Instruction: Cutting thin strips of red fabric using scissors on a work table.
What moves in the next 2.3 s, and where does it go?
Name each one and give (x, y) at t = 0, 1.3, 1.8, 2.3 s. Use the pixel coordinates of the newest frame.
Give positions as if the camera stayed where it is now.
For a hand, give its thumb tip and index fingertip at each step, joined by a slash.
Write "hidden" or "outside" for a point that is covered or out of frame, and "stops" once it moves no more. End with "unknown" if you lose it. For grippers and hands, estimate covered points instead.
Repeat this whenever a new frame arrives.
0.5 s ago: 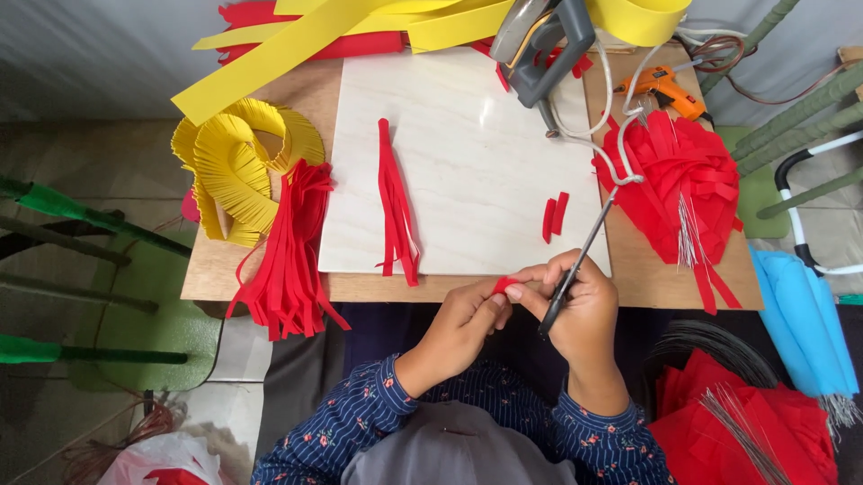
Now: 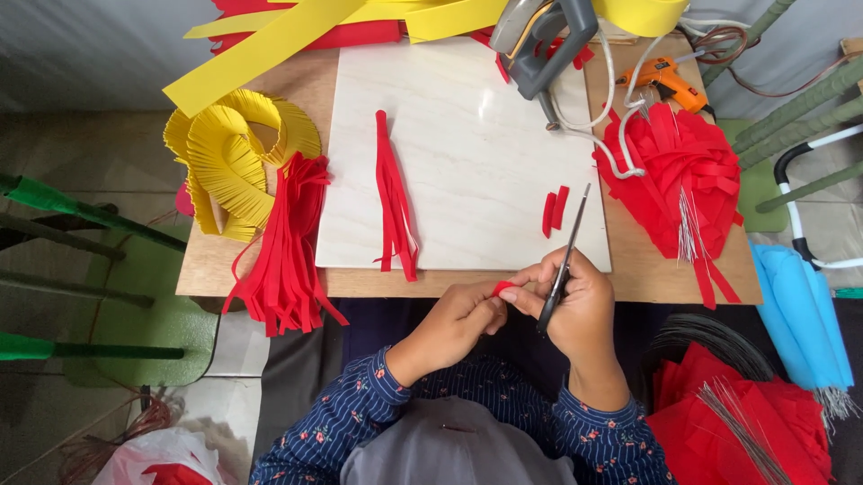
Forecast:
black-handled scissors: (562, 267) (568, 267) (581, 264) (710, 291)
red fringed fabric strip: (503, 288) (498, 289) (504, 295) (547, 312)
left hand: (498, 297)/(508, 321) (499, 299)/(494, 327) (499, 307)/(493, 334) (440, 351)/(446, 353)
right hand: (502, 291)/(541, 282) (494, 290)/(535, 281) (506, 288)/(549, 282) (595, 296)/(646, 301)

